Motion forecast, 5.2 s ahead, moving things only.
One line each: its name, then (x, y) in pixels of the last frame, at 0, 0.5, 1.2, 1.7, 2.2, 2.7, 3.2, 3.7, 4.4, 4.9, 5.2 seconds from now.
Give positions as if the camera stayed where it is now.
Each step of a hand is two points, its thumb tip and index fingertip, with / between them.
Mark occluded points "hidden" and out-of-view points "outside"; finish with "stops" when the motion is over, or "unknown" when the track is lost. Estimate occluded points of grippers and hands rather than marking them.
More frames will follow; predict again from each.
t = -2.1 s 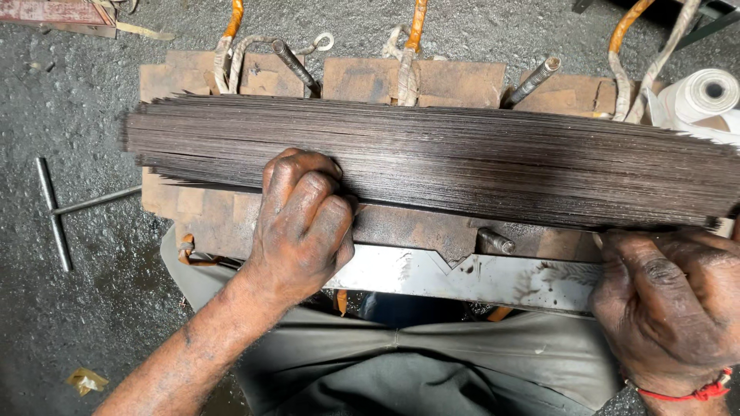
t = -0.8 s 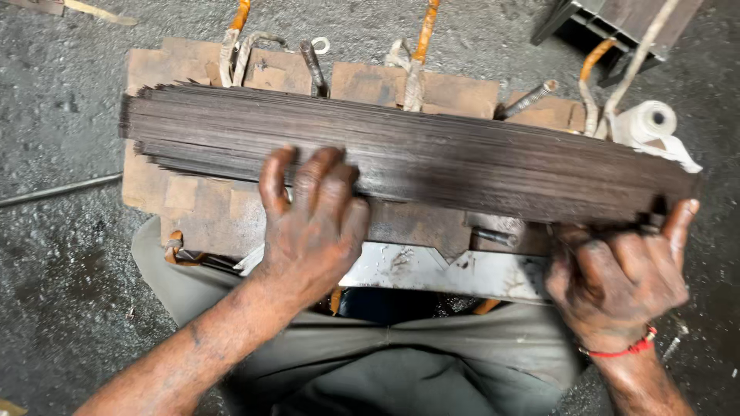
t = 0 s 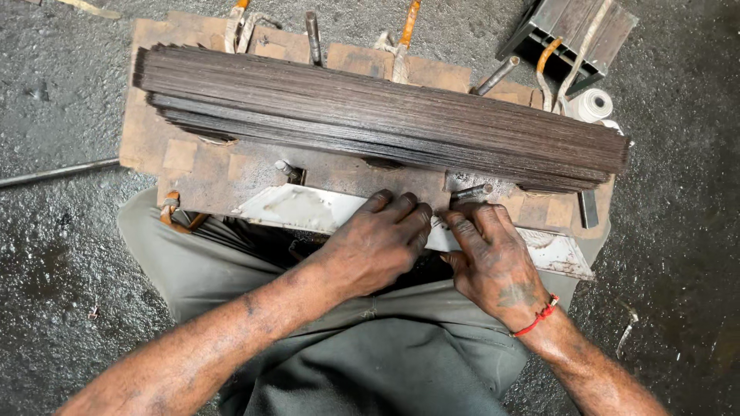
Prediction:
thin steel lamination strip: (425, 233) (426, 240) (334, 159) (275, 125) (267, 115) (297, 132) (336, 154) (328, 150) (353, 156) (365, 159) hidden
left hand: (410, 250)/(422, 227) (386, 254)/(405, 240) (223, 160)/(216, 149) (200, 156)/(125, 115) (220, 155)/(145, 100) (183, 137)/(125, 100) (164, 118)/(143, 102) (192, 130)/(146, 116) (243, 150)/(234, 133) (262, 152)/(251, 139) (240, 169)/(237, 132)
right hand: (456, 257)/(445, 214) (473, 255)/(460, 230) (401, 194)/(406, 158) (226, 132)/(221, 121) (209, 125)/(188, 102) (229, 143)/(199, 111) (418, 186)/(419, 165) (426, 163)/(431, 162) (446, 198)/(429, 170) (453, 194)/(438, 175) (451, 251)/(450, 229)

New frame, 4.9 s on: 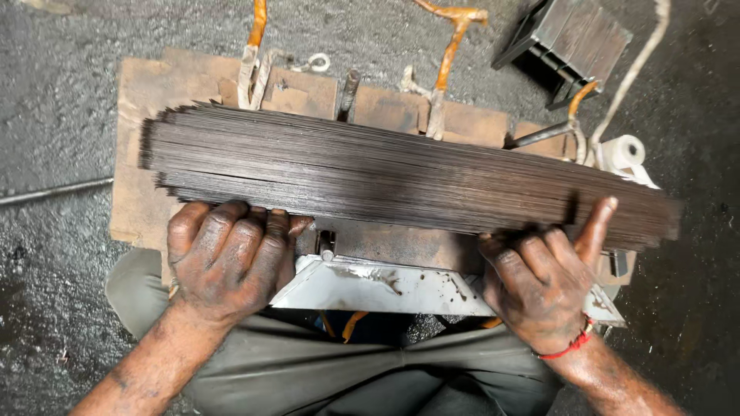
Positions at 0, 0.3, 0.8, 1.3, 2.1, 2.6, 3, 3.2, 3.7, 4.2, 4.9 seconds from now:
thin steel lamination strip: (439, 294) (439, 294) (427, 273) (424, 314) (419, 228) (382, 237) (371, 236) (360, 233) (352, 238) (363, 231) (383, 235)
left hand: (292, 224)/(279, 212) (267, 246)/(268, 210) (380, 329)/(407, 258) (380, 357)/(404, 306) (469, 277)/(491, 237) (568, 289)/(587, 269) (584, 292)/(605, 271) (544, 313)/(551, 294) (523, 315)/(538, 295) (561, 283)/(598, 258) (599, 289)/(626, 258)
right hand: (495, 257)/(482, 238) (503, 327)/(503, 305) (485, 322)/(473, 283) (504, 358)/(495, 312) (656, 290)/(656, 287) (585, 276)/(620, 266) (568, 266)/(596, 255) (564, 260)/(590, 253) (563, 260)/(588, 255) (567, 258)/(586, 257) (571, 260)/(593, 258)

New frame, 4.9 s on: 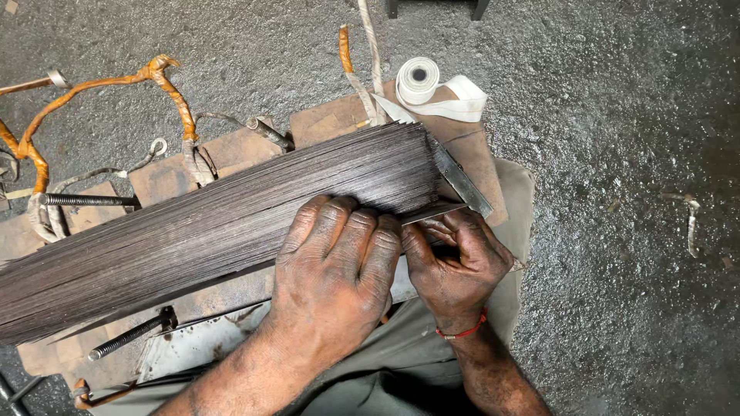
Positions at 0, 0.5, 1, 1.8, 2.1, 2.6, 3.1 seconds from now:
thin steel lamination strip: (254, 269) (254, 273) (281, 260) (283, 256) (283, 255) (283, 252) (273, 257)
left hand: (383, 261)/(388, 218) (375, 265)/(382, 228) (183, 307)/(168, 297) (192, 305)/(180, 293) (192, 313)/(182, 293) (196, 295)/(186, 287) (190, 311)/(179, 291)
right hand: (410, 221)/(429, 209) (435, 223)/(456, 209) (429, 219)/(414, 213) (409, 222)/(404, 222) (408, 219)/(404, 225) (406, 217)/(402, 224) (405, 227)/(384, 222)

